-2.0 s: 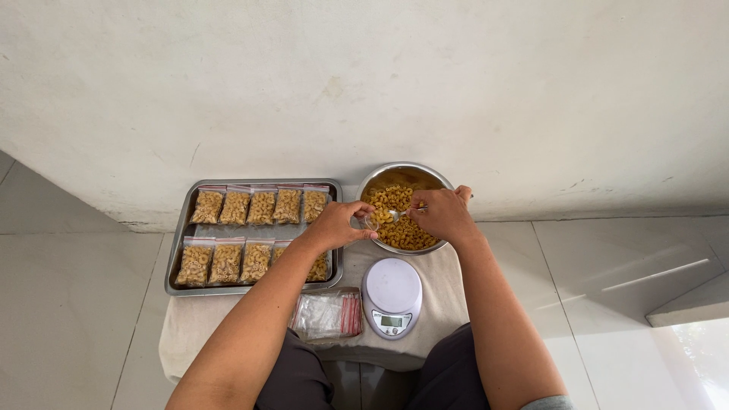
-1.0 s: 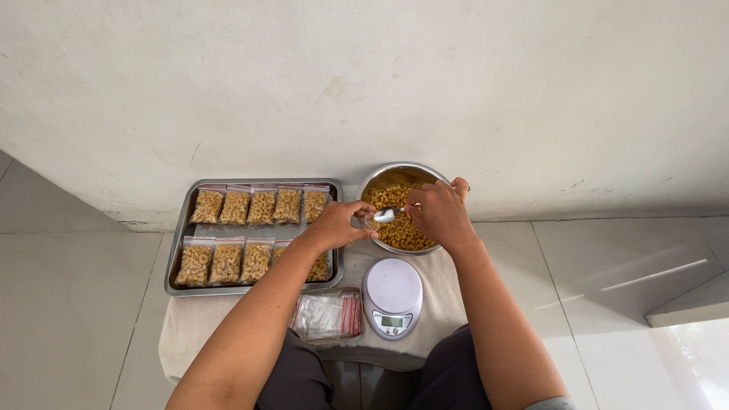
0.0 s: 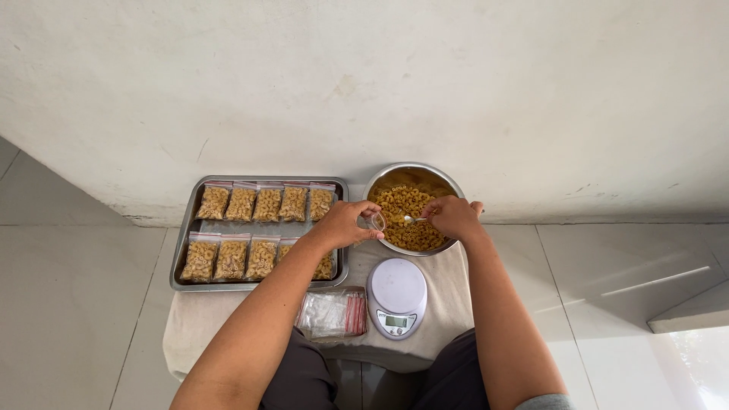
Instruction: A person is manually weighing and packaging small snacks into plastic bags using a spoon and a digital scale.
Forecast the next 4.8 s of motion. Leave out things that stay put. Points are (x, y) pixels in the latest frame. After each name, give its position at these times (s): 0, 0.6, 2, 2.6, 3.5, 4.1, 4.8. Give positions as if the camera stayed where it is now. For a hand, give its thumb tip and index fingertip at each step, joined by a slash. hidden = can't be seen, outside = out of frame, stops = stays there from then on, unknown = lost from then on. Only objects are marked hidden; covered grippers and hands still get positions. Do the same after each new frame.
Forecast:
metal spoon: (418, 220) (410, 215) (410, 227) (413, 213) (411, 213) (406, 208) (413, 233)
small clear zip bag of snacks: (372, 222) (372, 221) (375, 222) (375, 222) (374, 221) (373, 222) (360, 207)
left hand: (381, 235)/(376, 209) (381, 235)/(375, 209) (381, 236)/(377, 210) (382, 235)/(378, 210) (381, 235)/(376, 209) (383, 234)/(377, 209) (368, 214)/(363, 192)
right hand: (434, 220)/(427, 221) (424, 214)/(421, 214) (419, 224)/(411, 227) (430, 216)/(423, 214) (426, 214)/(421, 214) (425, 210)/(418, 210) (425, 227)/(421, 232)

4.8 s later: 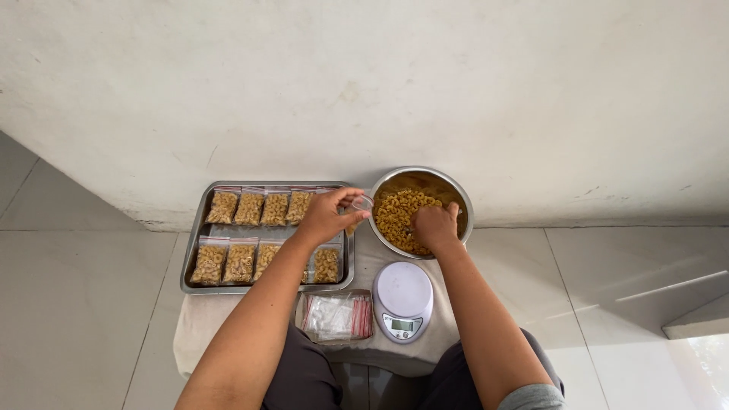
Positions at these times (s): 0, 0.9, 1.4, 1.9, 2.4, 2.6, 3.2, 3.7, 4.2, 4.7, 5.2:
metal spoon: (412, 233) (413, 214) (406, 214) (405, 206) (406, 232) (409, 229) (417, 215) (414, 216) (411, 215) (408, 214) (415, 204)
small clear zip bag of snacks: (359, 208) (371, 223) stops
left hand: (367, 215)/(362, 193) (377, 235)/(373, 211) (377, 234)/(373, 210) (377, 234)/(372, 209) (378, 236)/(375, 210) (378, 236)/(374, 211) (379, 236)/(375, 211) (380, 236)/(375, 211) (380, 235)/(375, 211) (381, 235)/(375, 211) (381, 229)/(375, 209)
right hand: (424, 227)/(421, 233) (429, 216)/(423, 216) (423, 215)/(417, 217) (422, 207)/(415, 208) (417, 229)/(415, 236) (421, 225)/(412, 231) (433, 218)/(425, 218) (427, 218)/(420, 218) (425, 217)/(419, 218) (426, 216)/(418, 216) (434, 206)/(425, 205)

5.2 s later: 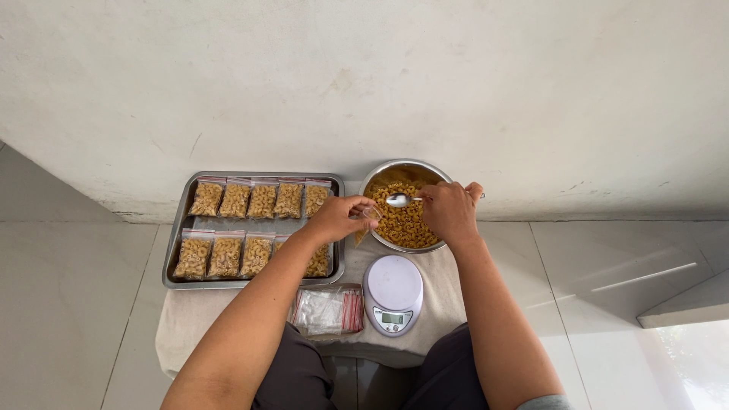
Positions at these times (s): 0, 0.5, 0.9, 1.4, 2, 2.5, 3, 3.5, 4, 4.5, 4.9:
metal spoon: (411, 199) (400, 228) (414, 215) (411, 211) (407, 208) (407, 202) (424, 212) (440, 231) (429, 266) (432, 267) (460, 264)
small clear zip bag of snacks: (366, 221) (344, 200) (369, 216) (370, 217) (370, 218) (368, 221) (355, 202) (386, 236) (404, 269) (409, 265) (389, 275)
left hand: (377, 225)/(371, 204) (351, 206)/(349, 185) (378, 225)/(373, 202) (379, 227)/(374, 203) (380, 228)/(373, 203) (376, 228)/(371, 205) (364, 209)/(356, 181) (394, 233)/(385, 203) (407, 278)/(410, 254) (413, 281)/(410, 252) (395, 263)/(385, 251)
right hand: (430, 202)/(421, 201) (412, 224)/(404, 229) (430, 217)/(421, 217) (424, 214)/(417, 212) (423, 211)/(416, 212) (425, 205)/(418, 204) (443, 220)/(434, 216) (458, 238)/(449, 233) (445, 265)/(436, 265) (449, 267)/(441, 267) (477, 266)/(470, 267)

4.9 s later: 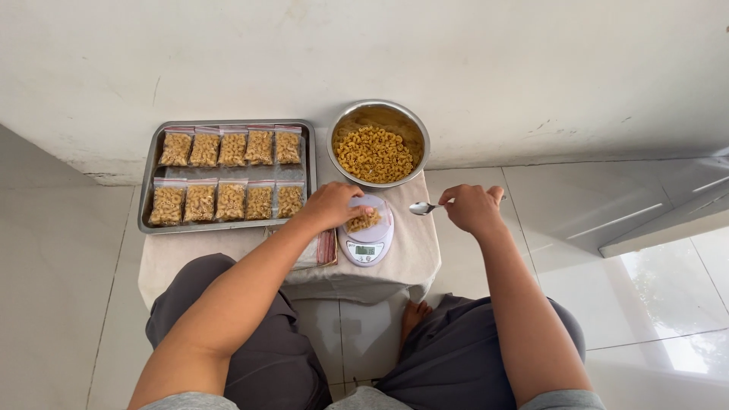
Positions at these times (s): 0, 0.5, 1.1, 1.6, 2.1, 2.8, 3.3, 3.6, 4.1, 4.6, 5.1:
metal spoon: (434, 206) (425, 208) (398, 211) (410, 214) (424, 197) (426, 168) (427, 208) (424, 209) (428, 203) (422, 205) (422, 205)
small clear zip bag of snacks: (364, 220) (365, 218) (369, 216) (370, 216) (368, 220) (368, 220) (369, 220) (381, 214) (378, 199) (358, 174) (377, 214)
left hand: (370, 208)/(361, 199) (361, 203)/(352, 195) (362, 228)/(361, 209) (360, 227)/(360, 210) (351, 210)/(348, 198) (347, 210)/(345, 199) (365, 215)/(361, 198) (392, 236)/(380, 198) (393, 204)/(381, 189) (376, 180)/(360, 166) (390, 224)/(381, 199)
right hand: (451, 207)/(444, 209) (441, 210)/(435, 210) (412, 213)/(407, 214) (425, 217)/(418, 215) (441, 202)/(434, 200) (447, 175)/(437, 171) (446, 211)/(437, 211) (442, 210)/(431, 211) (448, 205)/(439, 204) (442, 207)/(432, 206) (442, 206)/(431, 206)

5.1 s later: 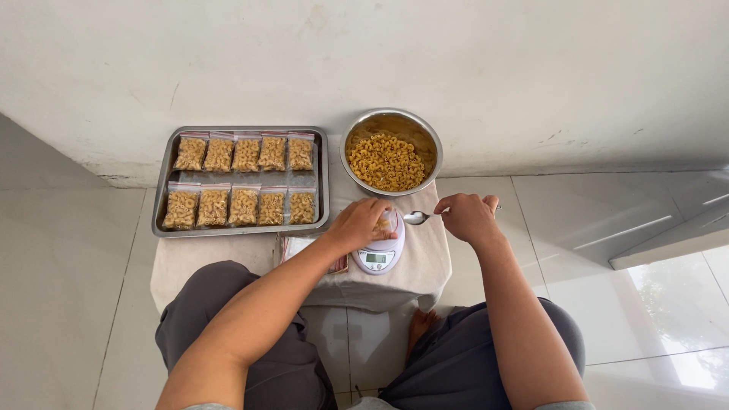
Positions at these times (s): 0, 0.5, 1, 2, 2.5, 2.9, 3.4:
metal spoon: (429, 215) (431, 219) (431, 223) (413, 225) (433, 210) (422, 160) (405, 172)
left hand: (396, 233)/(388, 208) (387, 222)/(377, 203) (364, 211)/(356, 197) (368, 217)/(364, 205) (368, 216)/(364, 204) (367, 219)/(363, 207) (393, 239)/(389, 209)
right hand: (449, 217)/(438, 216) (451, 221)/(442, 221) (450, 224)/(440, 224) (431, 229)/(423, 229) (454, 215)/(445, 212) (445, 174)/(431, 166) (426, 180)/(415, 174)

